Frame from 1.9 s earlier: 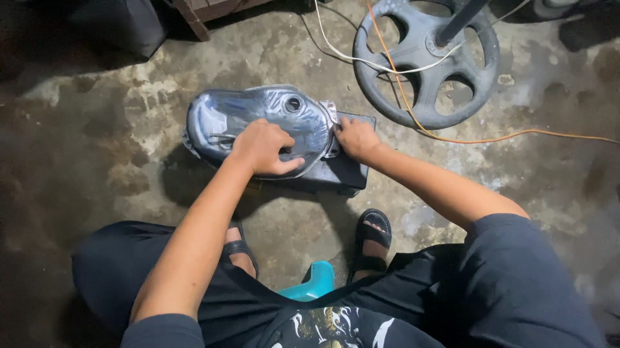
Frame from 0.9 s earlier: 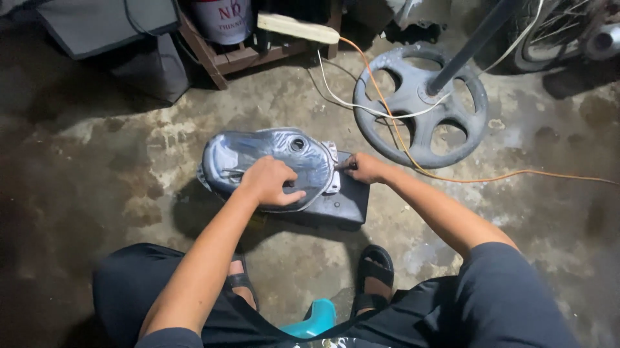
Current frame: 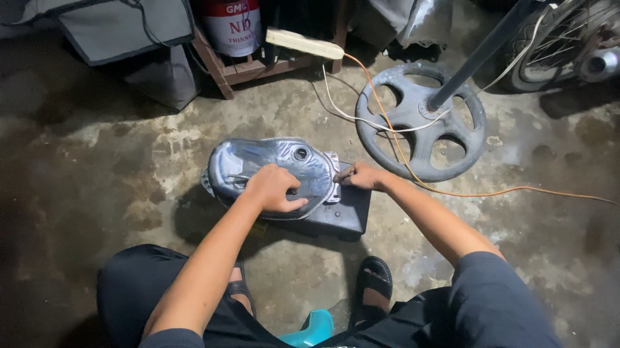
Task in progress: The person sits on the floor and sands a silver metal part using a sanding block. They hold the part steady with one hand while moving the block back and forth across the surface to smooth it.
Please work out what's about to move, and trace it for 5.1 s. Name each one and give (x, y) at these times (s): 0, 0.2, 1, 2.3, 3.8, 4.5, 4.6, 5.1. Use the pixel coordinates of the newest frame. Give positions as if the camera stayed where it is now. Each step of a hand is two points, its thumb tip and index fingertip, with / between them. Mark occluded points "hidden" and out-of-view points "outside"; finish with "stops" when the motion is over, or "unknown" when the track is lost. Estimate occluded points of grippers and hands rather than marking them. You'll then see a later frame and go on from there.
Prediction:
silver metal fuel tank: (272, 178) (271, 178) (270, 177) (271, 174) (256, 176) (257, 179) stops
dark folded sandpaper block: (345, 174) (346, 171) (346, 172) (344, 173) (337, 209) (335, 209) (336, 210) (340, 204)
left hand: (304, 202)/(287, 195) (304, 204)/(288, 195) (304, 200)/(287, 195) (300, 206)/(283, 197) (289, 185)/(288, 170) (287, 192)/(283, 178) stops
right hand: (339, 185)/(334, 182) (338, 179)/(333, 177) (340, 180)/(337, 178) (352, 184)/(344, 184) (334, 213)/(330, 200) (334, 226)/(331, 199) (338, 223)/(331, 201) (339, 213)/(338, 207)

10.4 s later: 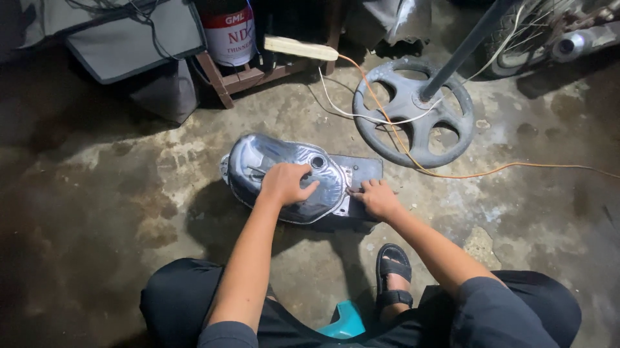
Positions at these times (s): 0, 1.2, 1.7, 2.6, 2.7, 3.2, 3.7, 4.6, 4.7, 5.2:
right hand: (368, 201)/(354, 196) (350, 201)/(348, 195) stops

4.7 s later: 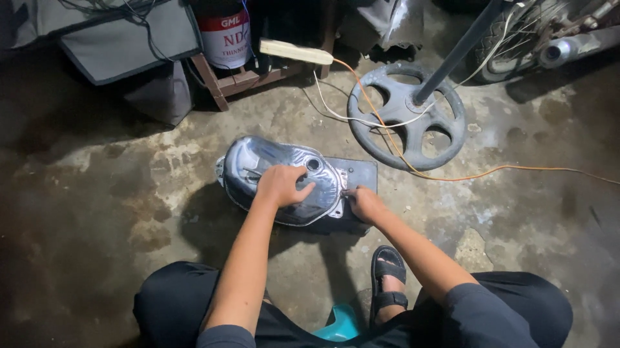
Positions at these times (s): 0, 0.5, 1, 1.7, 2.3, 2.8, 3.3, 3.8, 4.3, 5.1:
dark folded sandpaper block: (350, 195) (350, 196) (349, 196) (360, 207) (361, 211) (354, 220) (357, 221) (356, 224) (354, 226) (366, 182)
right hand: (349, 198)/(345, 195) (348, 202)/(347, 200) (347, 201)/(345, 199) (341, 201)/(345, 204) (337, 200)/(339, 203) (334, 204)/(338, 206) (332, 208)/(340, 207) (335, 211)/(340, 210) (335, 211)/(340, 205) (369, 195)/(364, 182)

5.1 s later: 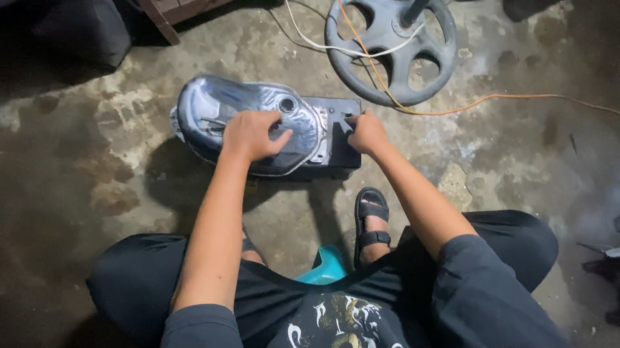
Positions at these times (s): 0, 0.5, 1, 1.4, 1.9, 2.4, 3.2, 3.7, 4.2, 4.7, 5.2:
dark folded sandpaper block: (349, 122) (330, 151) (334, 147) (335, 159) (333, 158) (334, 149) (338, 151) (333, 159) (337, 147) (333, 141) (336, 139)
right hand: (353, 136)/(346, 122) (330, 163)/(327, 145) (327, 152)/(324, 142) (320, 162)/(322, 151) (320, 162)/(322, 150) (322, 152)/(324, 142) (323, 146)/(325, 141) (321, 161)/(321, 150) (326, 146)/(323, 133) (322, 141)/(325, 141) (326, 135)/(329, 135)

